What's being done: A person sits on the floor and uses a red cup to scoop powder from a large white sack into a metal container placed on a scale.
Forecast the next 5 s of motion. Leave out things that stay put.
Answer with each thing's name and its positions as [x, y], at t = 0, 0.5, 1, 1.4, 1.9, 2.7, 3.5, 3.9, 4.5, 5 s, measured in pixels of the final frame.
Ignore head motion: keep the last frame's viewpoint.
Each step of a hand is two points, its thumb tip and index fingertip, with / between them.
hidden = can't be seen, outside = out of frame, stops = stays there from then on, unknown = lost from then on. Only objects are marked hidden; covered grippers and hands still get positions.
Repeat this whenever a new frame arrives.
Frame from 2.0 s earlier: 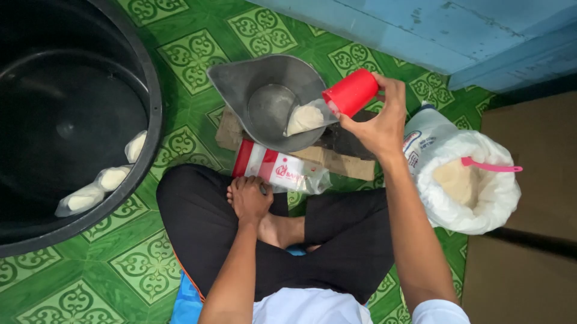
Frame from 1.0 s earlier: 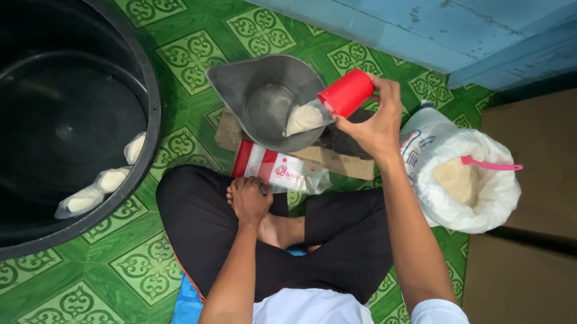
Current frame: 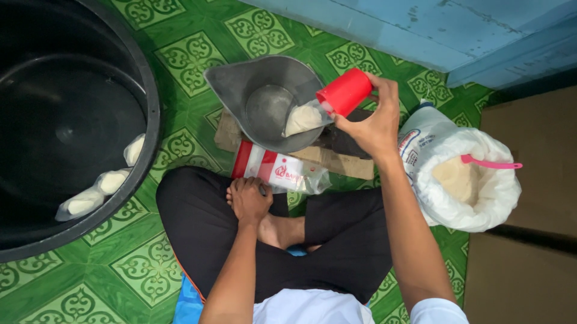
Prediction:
red plastic cup: [345, 94] [358, 93] [343, 93] stops
right hand: [333, 118]/[367, 75] [347, 115]/[383, 78] [332, 119]/[367, 75] stops

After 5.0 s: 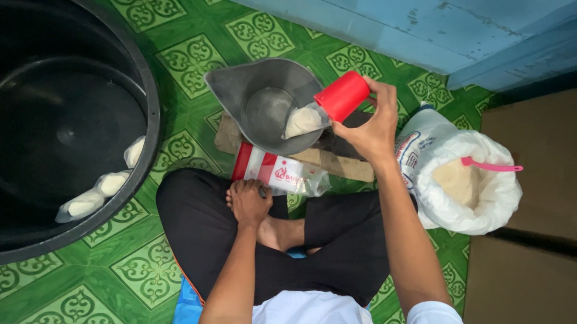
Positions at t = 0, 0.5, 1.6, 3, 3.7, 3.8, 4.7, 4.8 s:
red plastic cup: [343, 96] [342, 96] [342, 98] [345, 100] [344, 100] [349, 98] [433, 145] [453, 153]
right hand: [331, 122]/[366, 79] [329, 123]/[365, 79] [328, 126]/[365, 80] [330, 126]/[370, 84] [329, 124]/[368, 84] [336, 122]/[374, 85] [461, 146]/[453, 139] [483, 159]/[474, 153]

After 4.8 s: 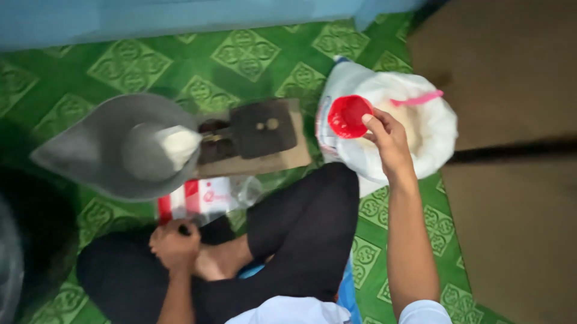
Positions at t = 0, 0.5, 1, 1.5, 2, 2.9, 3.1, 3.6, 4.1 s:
red plastic cup: [350, 116] [389, 127] [374, 129] stops
small clear bag of powder: [179, 145] [179, 145] [179, 145] [179, 145] [184, 140] [157, 148] [171, 144] [179, 139] [181, 137]
left hand: [186, 225]/[186, 222] [185, 225]/[185, 223] [185, 224]/[187, 223] [195, 225]/[198, 223] [170, 144]/[155, 147] [126, 146]/[114, 135] [143, 147]/[132, 132] [166, 143]/[151, 127] [170, 148]/[143, 119]
right hand: [367, 117]/[363, 110] [376, 130]/[402, 132] [382, 130]/[390, 127] [318, 119]/[329, 98] [188, 139]/[202, 124] [152, 138]/[157, 137] [173, 135]/[179, 134] [183, 137]/[190, 123] [184, 127]/[184, 126]

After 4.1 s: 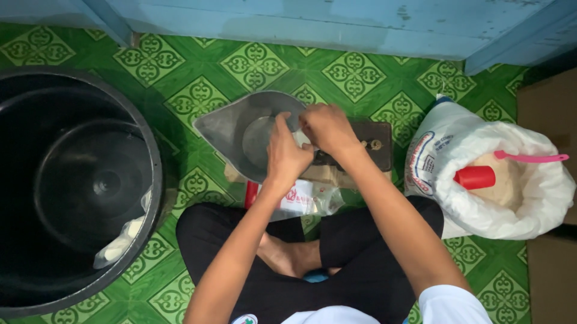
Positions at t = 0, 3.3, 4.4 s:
red plastic cup: [475, 177] [495, 169] [493, 175]
right hand: [307, 129]/[306, 128] [484, 172]/[512, 169] [521, 176]/[509, 183]

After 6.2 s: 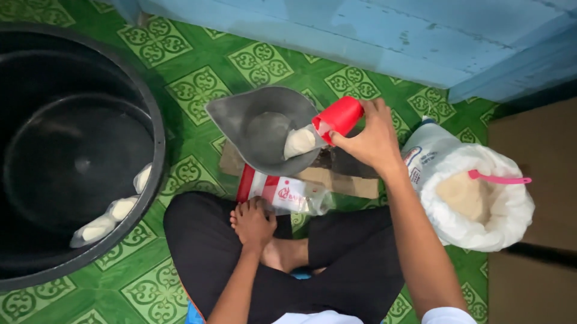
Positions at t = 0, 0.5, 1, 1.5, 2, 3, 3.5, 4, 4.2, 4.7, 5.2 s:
right hand: [331, 139]/[355, 109] [326, 143]/[351, 108] [324, 143]/[350, 107] [322, 143]/[348, 106] [321, 145]/[348, 107] [323, 144]/[349, 108] [318, 144]/[347, 109] [318, 143]/[346, 108] [327, 140]/[353, 111] stops

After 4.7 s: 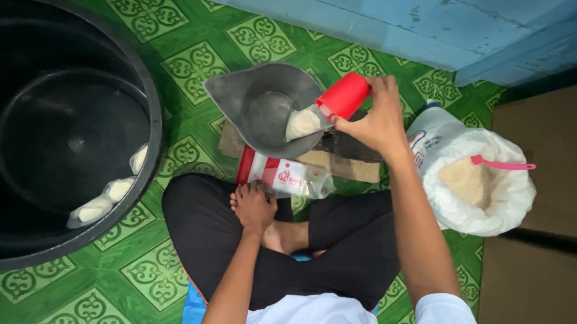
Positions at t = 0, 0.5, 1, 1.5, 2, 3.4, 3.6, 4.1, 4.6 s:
right hand: [335, 123]/[362, 86] [332, 125]/[356, 86] [329, 125]/[356, 86] [340, 120]/[367, 87] [335, 125]/[359, 86] [335, 126]/[361, 86] [335, 127]/[359, 86] [332, 129]/[356, 87] [353, 117]/[376, 90]

